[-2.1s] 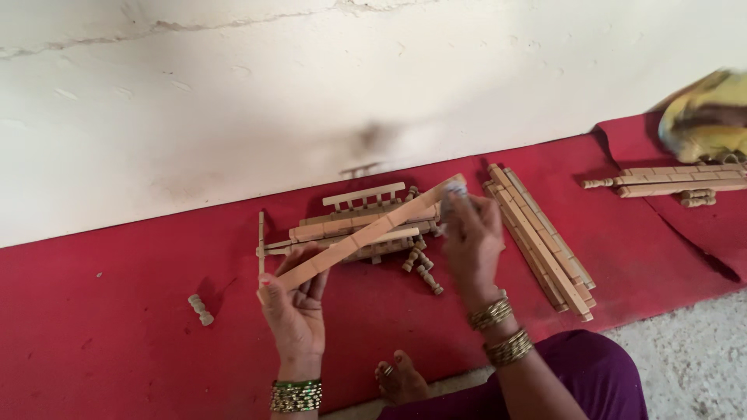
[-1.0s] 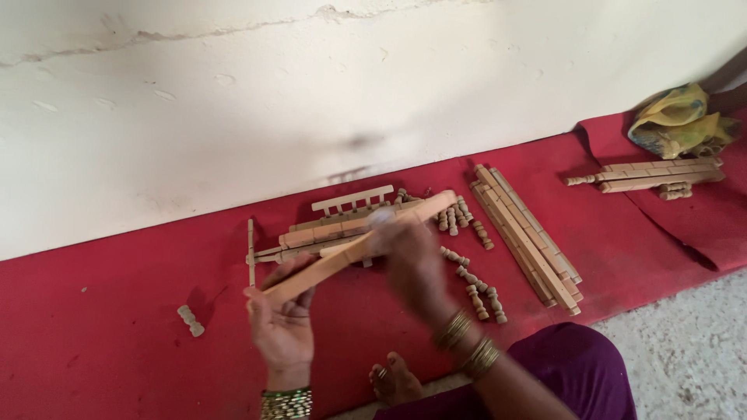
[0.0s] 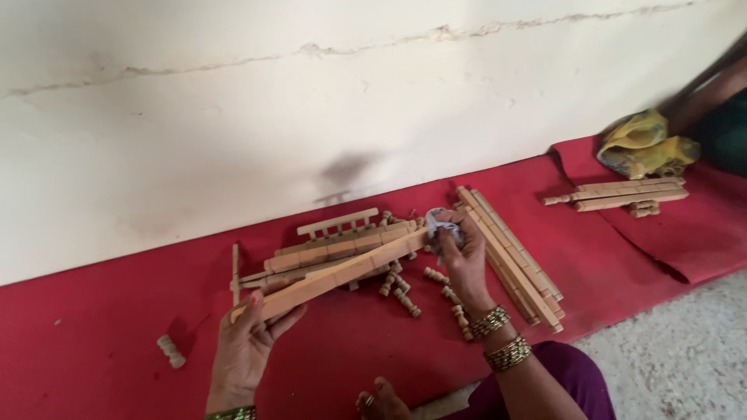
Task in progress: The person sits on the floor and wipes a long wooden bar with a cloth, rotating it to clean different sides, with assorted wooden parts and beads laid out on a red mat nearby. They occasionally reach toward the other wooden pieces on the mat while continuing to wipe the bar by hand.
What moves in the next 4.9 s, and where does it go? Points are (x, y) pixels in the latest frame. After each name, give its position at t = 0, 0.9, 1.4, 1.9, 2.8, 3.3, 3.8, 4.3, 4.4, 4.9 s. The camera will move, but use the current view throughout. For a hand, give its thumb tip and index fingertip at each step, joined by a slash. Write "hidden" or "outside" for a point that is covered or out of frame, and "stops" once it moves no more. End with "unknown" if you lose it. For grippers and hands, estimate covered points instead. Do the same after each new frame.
long grooved wooden bar: (341, 273) (344, 264) (366, 258) (363, 267) (343, 274) (347, 269) (362, 267) (362, 266) (359, 268) (370, 261)
small grey-white wiping cloth: (442, 225) (402, 229) (325, 283) (458, 210) (429, 211) (391, 227) (459, 207) (465, 206) (462, 207) (375, 254)
left hand: (253, 293)/(278, 294) (241, 297)/(280, 288) (274, 298)/(309, 287) (260, 292)/(288, 304) (265, 300)/(292, 319) (258, 305)/(282, 301) (260, 291)/(285, 288) (262, 299)/(283, 282) (258, 300)/(283, 284) (283, 297)/(313, 283)
right hand: (443, 227)/(436, 220) (407, 242)/(396, 241) (356, 290)/(338, 280) (459, 220)/(449, 209) (428, 223)/(410, 205) (408, 250)/(395, 253) (463, 216)/(454, 201) (466, 213)/(460, 200) (464, 214)/(458, 201) (380, 269)/(366, 264)

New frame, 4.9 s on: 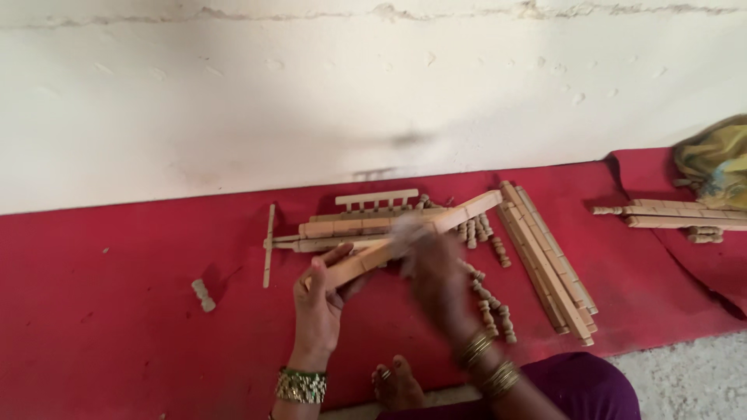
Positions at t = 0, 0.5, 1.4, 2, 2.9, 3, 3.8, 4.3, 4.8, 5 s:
long grooved wooden bar: (404, 240) (391, 241) (398, 242) (393, 255) (384, 239) (371, 242) (387, 247) (383, 245) (386, 247) (397, 241)
small grey-white wiping cloth: (410, 234) (472, 195) (332, 275) (490, 207) (390, 225) (457, 196) (467, 200) (392, 230) (492, 204) (506, 200)
left hand: (315, 261)/(345, 254) (289, 259)/(327, 252) (289, 264)/(329, 260) (301, 261)/(321, 256) (282, 264)/(314, 256) (271, 262)/(305, 254) (290, 265)/(324, 257) (288, 267)/(320, 261) (297, 259)/(323, 253) (301, 255)/(327, 258)
right hand: (412, 250)/(399, 243) (457, 213)/(449, 201) (360, 282)/(352, 277) (502, 205)/(491, 197) (413, 237)/(397, 231) (459, 212)/(446, 205) (459, 214)/(456, 213) (406, 245)/(410, 242) (501, 210)/(501, 191) (511, 209)/(513, 193)

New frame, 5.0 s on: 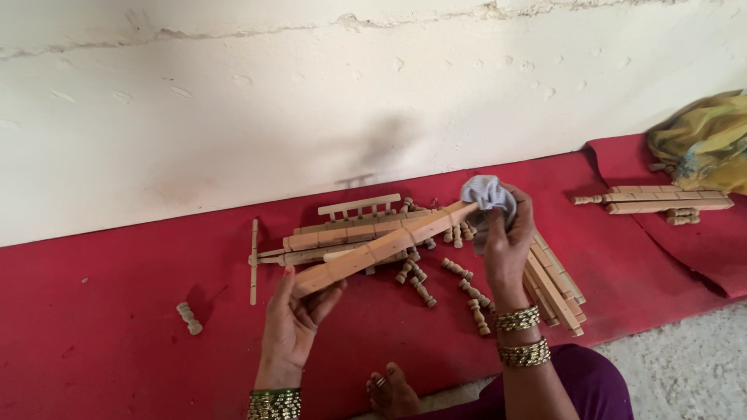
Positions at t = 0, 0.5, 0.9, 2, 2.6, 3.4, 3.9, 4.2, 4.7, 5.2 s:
long grooved wooden bar: (383, 247) (399, 251) (362, 254) (394, 258) (353, 253) (390, 261) (363, 268) (362, 267) (370, 257) (377, 255)
small grey-white wiping cloth: (488, 198) (345, 261) (457, 207) (311, 287) (457, 220) (307, 289) (347, 255) (380, 236) (478, 212) (481, 206)
left hand: (287, 270)/(314, 269) (320, 281)/(338, 272) (261, 282)/(290, 268) (284, 282)/(317, 280) (247, 282)/(281, 264) (267, 289)/(308, 254) (255, 294)/(293, 261) (241, 294)/(281, 263) (256, 274)/(297, 259) (272, 276)/(310, 264)
right hand: (493, 207)/(494, 191) (365, 271)/(348, 260) (459, 208)/(450, 202) (321, 303)/(309, 292) (464, 218)/(458, 210) (320, 313)/(321, 306) (364, 279)/(353, 268) (388, 257)/(378, 249) (481, 221)/(476, 213) (488, 218)/(487, 208)

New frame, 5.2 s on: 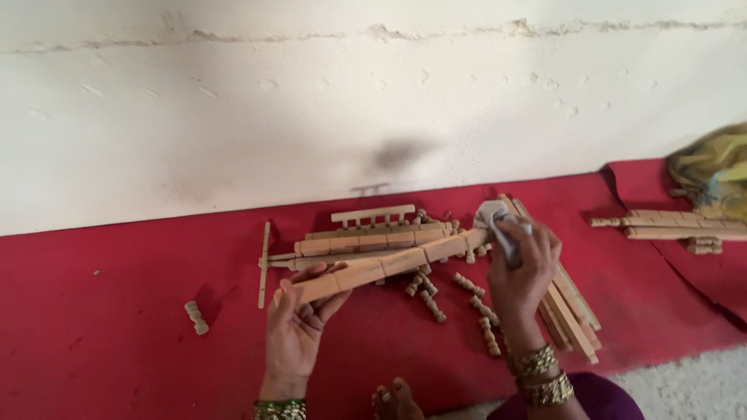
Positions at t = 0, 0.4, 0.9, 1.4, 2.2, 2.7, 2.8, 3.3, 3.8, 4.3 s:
long grooved wooden bar: (388, 265) (419, 266) (398, 260) (364, 263) (371, 247) (365, 255) stops
small grey-white wiping cloth: (496, 222) (344, 290) (429, 233) (455, 225) (451, 226) (505, 237) (538, 245) (540, 258) (516, 259) (499, 262)
bundle of wooden bars: (559, 294) (559, 294) (559, 294) (559, 294) (559, 294) (559, 294) (559, 294) (547, 261) (517, 271) (491, 276)
left hand: (282, 279)/(320, 270) (321, 291)/(354, 279) (285, 287)/(328, 271) (249, 283)/(298, 272) (237, 292)/(263, 284) (234, 290)/(257, 280) (238, 289)/(260, 280) (240, 291)/(261, 282) (246, 288)/(266, 279) (246, 286)/(265, 276)
right hand: (503, 234)/(503, 225) (353, 309)/(343, 299) (435, 255)/(429, 264) (454, 242)/(450, 235) (450, 223)/(454, 217) (493, 227)/(492, 227) (520, 247)/(530, 239) (514, 269)/(557, 243) (487, 271)/(526, 241) (472, 287)/(500, 248)

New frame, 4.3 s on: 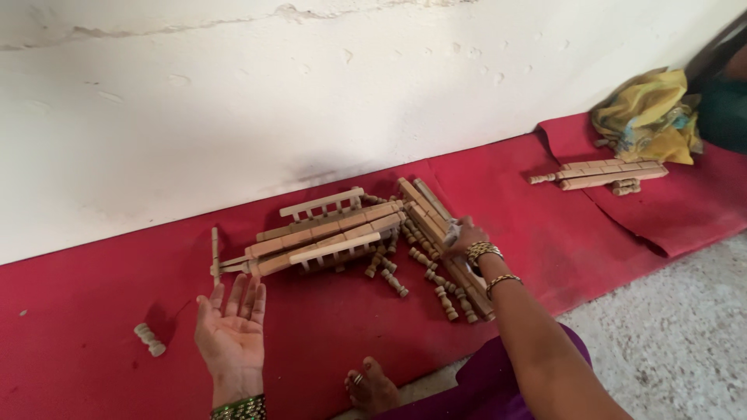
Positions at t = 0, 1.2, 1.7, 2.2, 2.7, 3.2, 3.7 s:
long grooved wooden bar: hidden (345, 205) (321, 266) (338, 268) (323, 264) (321, 233) (334, 252)
small grey-white wiping cloth: (454, 231) (400, 215) (391, 206) (369, 232) (309, 272) (388, 218) (371, 229)
left hand: (200, 298)/(221, 284) (234, 274)/(228, 253) (224, 282)/(247, 279) (243, 305)/(260, 290) (235, 306)/(252, 295) (222, 277)/(237, 262) (251, 296)/(267, 281)
right hand: (432, 258)/(454, 217) (403, 224)/(393, 201) (400, 204)/(386, 209) (365, 219)/(367, 218) (318, 266)/(307, 273) (393, 206)/(387, 204) (378, 220)/(373, 217)

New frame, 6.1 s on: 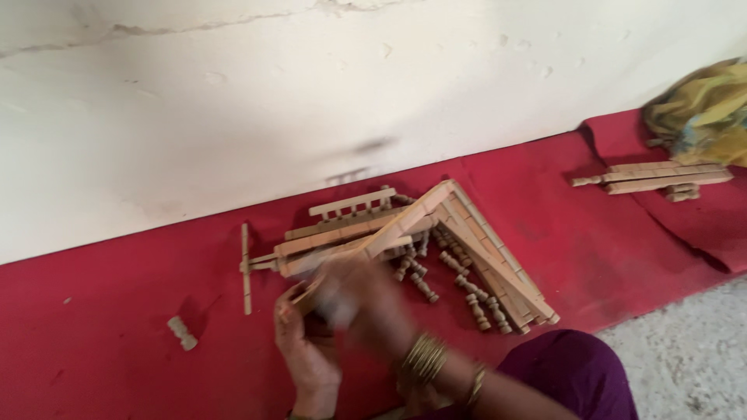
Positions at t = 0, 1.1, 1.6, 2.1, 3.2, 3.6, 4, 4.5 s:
long grooved wooden bar: (376, 244) (372, 245) (373, 239) (364, 236) (363, 243) (353, 248) (369, 251) (378, 252)
small grey-white wiping cloth: (334, 295) (495, 183) (478, 182) (339, 254) (362, 236) (400, 209) (466, 192) (392, 227)
left hand: (291, 304)/(300, 287) (257, 300)/(271, 284) (281, 286)/(308, 270) (287, 296)/(307, 276) (285, 300)/(306, 279) (271, 300)/(291, 281) (282, 288)/(309, 277) (287, 295)/(320, 287)
right hand: (358, 253)/(367, 256) (480, 185)/(490, 175) (467, 169)/(476, 160) (367, 262)/(367, 258) (379, 241)/(380, 234) (400, 208)/(391, 211) (462, 193)/(461, 180) (399, 234)/(397, 213)

